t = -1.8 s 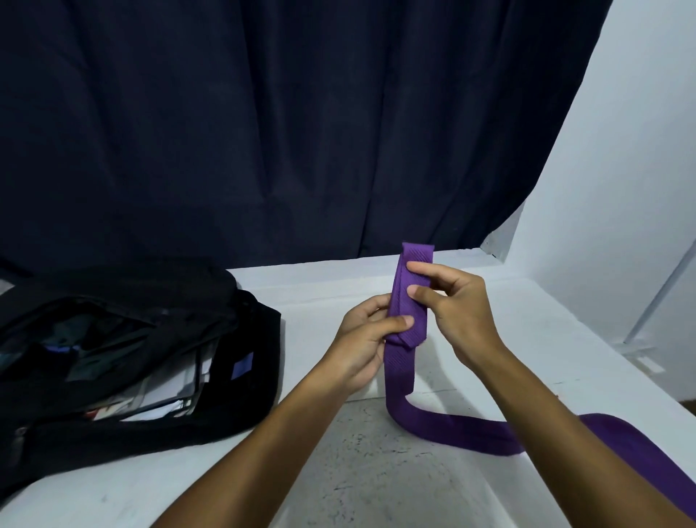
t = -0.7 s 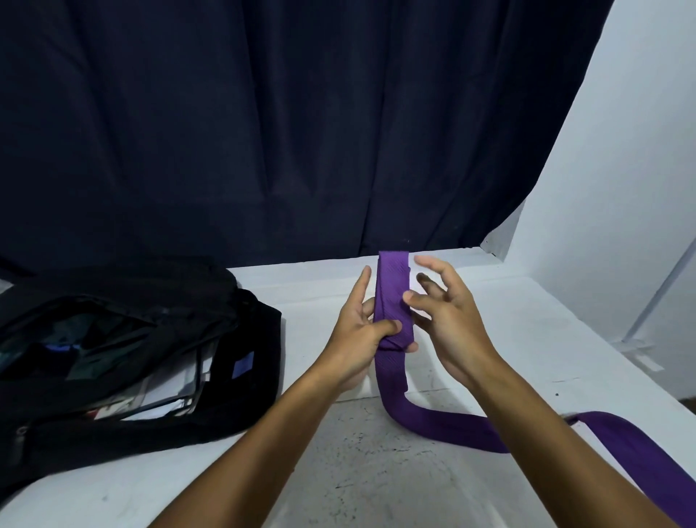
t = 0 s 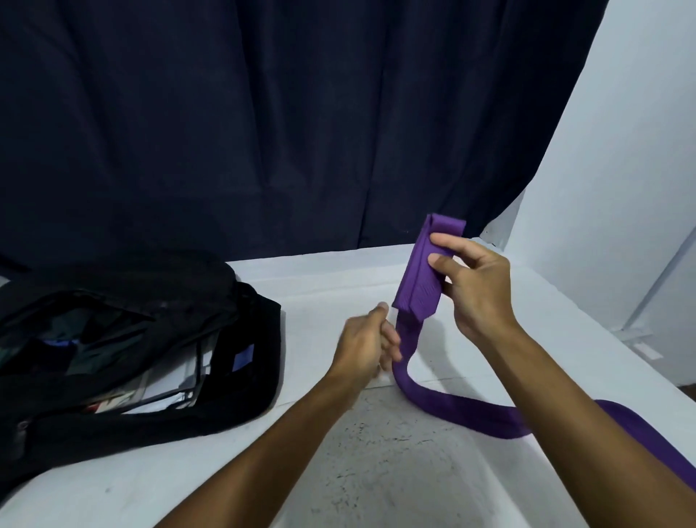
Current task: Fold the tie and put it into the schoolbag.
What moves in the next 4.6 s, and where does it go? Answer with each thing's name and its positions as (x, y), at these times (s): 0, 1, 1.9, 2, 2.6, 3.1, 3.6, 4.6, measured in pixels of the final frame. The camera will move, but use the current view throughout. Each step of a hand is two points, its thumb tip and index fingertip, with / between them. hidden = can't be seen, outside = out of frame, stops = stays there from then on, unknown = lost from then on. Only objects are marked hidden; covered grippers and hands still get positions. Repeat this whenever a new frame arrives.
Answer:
purple necktie: (419, 294) (394, 319) (403, 304) (405, 291) (408, 287) (396, 296) (402, 276) (382, 305)
left hand: (379, 303)/(398, 338) (366, 262)/(389, 269) (358, 258)/(368, 266) (368, 266)/(379, 247) (390, 254)/(417, 258) (415, 317)/(413, 272) (352, 273)/(405, 297) (386, 279)/(398, 265)
right hand: (429, 258)/(431, 236) (396, 307)/(392, 275) (402, 293)/(396, 261) (410, 277)/(401, 244) (410, 270)/(409, 237) (396, 288)/(387, 257) (406, 270)/(407, 236) (387, 307)/(378, 275)

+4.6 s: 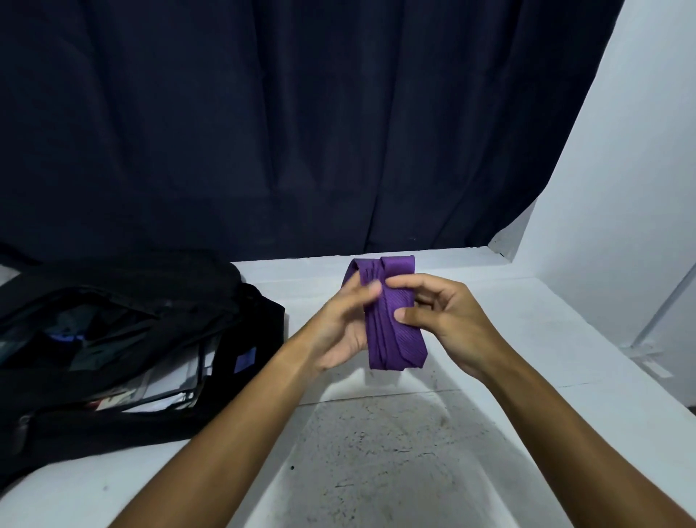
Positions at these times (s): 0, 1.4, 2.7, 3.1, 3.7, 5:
purple necktie: (388, 314) (409, 304) (381, 360) (384, 351) (376, 355) (377, 363)
left hand: (394, 288)/(405, 274) (388, 282)/(410, 281) (359, 316)/(369, 304) (395, 339)/(395, 310) (391, 376)/(388, 323) (401, 364)/(392, 327)
right hand: (393, 316)/(385, 283) (419, 285)/(414, 252) (390, 367)/(378, 332) (384, 353)/(375, 321) (386, 329)/(403, 314) (383, 348)/(370, 325)

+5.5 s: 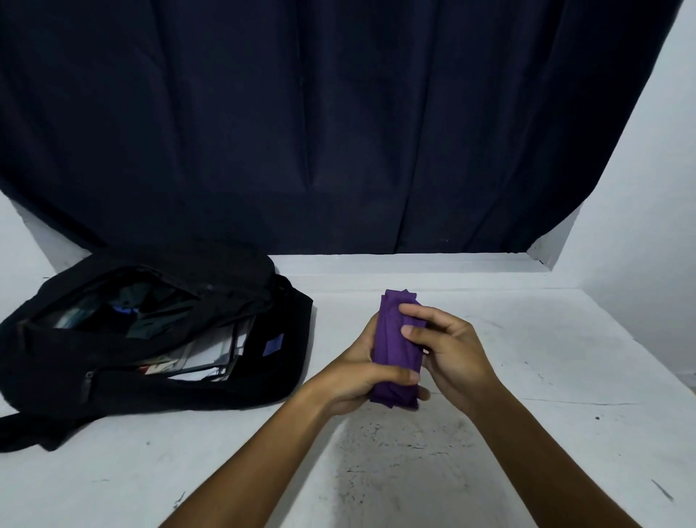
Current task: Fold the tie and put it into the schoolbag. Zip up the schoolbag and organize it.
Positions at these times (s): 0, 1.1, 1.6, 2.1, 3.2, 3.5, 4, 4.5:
purple necktie: (397, 348) (52, 346) (104, 280) (94, 283) (97, 295) (67, 309) stops
black backpack: (155, 332) (155, 332) (138, 326) (142, 328) (148, 333) (146, 335) (167, 334) (162, 330)
left hand: (419, 383)/(417, 314) (131, 274)/(139, 259) (104, 217)/(94, 224) (111, 224)/(106, 231) (115, 242)/(116, 248) (3, 292)/(22, 278) outside/(7, 305) (22, 337)/(35, 329)
right hand: (403, 332)/(397, 308) (83, 345)/(97, 307) (113, 270)/(141, 260) (90, 264)/(145, 246) (123, 305)/(133, 284) (19, 349)/(41, 355) (19, 336)/(48, 343) (50, 332)/(79, 340)

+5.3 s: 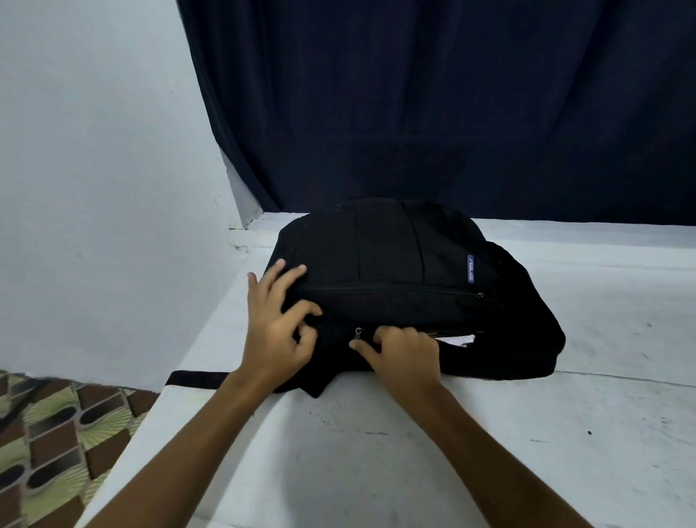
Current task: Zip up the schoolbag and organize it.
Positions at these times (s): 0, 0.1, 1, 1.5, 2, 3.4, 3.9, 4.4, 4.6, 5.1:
black backpack: (405, 288) (407, 288) (411, 293) (420, 295) (412, 293) (427, 306) (392, 377) (423, 393) (427, 394) (392, 407)
left hand: (301, 318)/(314, 310) (310, 329)/(324, 322) (361, 335)/(352, 331) (364, 351)/(350, 325) (357, 354)/(349, 324) (469, 378)/(462, 379) (237, 485)/(219, 485) (533, 464)/(483, 427) (515, 452)/(484, 456) outside
right hand: (350, 334)/(378, 341) (343, 331)/(374, 342) (472, 357)/(501, 382) (364, 327)/(347, 302) (371, 336)/(357, 324) (522, 373)/(546, 383) (485, 413)/(517, 419) (541, 436)/(563, 446) (541, 428)/(558, 430) (454, 377)/(482, 382)

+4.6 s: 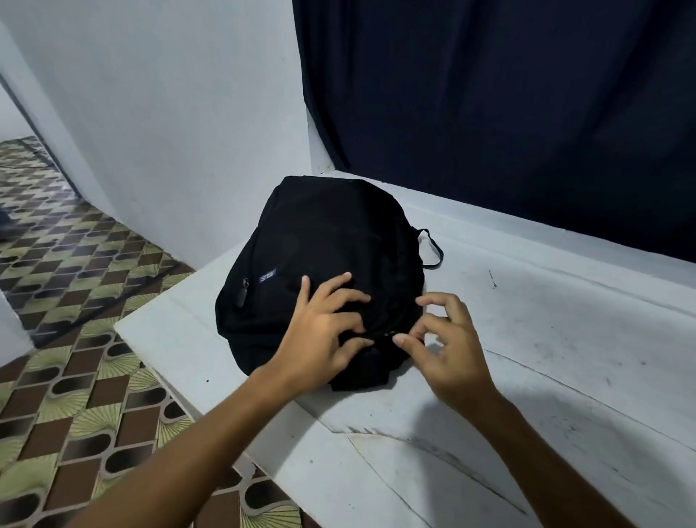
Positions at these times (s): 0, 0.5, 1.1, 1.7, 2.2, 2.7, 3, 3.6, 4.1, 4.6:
black backpack: (324, 278) (307, 284) (299, 279) (291, 275) (304, 267) (326, 266) (367, 293) (451, 328) (454, 337) (464, 306)
left hand: (369, 340)/(354, 340) (226, 332)/(208, 335) (245, 329)/(240, 275) (316, 349)/(305, 261) (238, 236)/(214, 223) (259, 220)/(262, 227) (291, 208)/(319, 220) (422, 270)/(404, 231) (413, 211)/(388, 219) (415, 203)/(397, 183)
right hand: (398, 336)/(415, 347) (379, 302)/(395, 311) (381, 256)/(387, 242) (355, 236)/(367, 213) (332, 200)/(347, 198) (370, 214)/(379, 247) (406, 214)/(428, 254) (433, 289)/(460, 250) (566, 255)/(532, 277) (583, 241)/(610, 222)

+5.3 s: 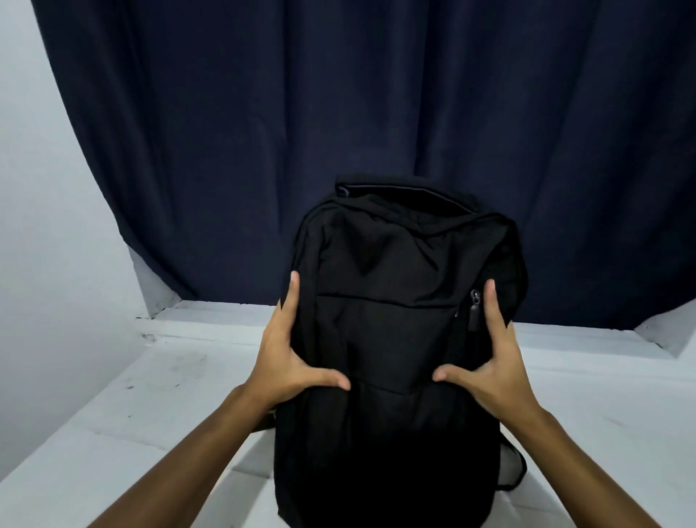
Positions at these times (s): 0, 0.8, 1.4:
black backpack: (397, 354) (411, 300) (410, 306)
left hand: (355, 383)/(295, 265) (401, 285)/(404, 241) (371, 349)/(375, 282)
right hand: (431, 372)/(490, 273) (423, 275)/(436, 236) (426, 357)/(441, 294)

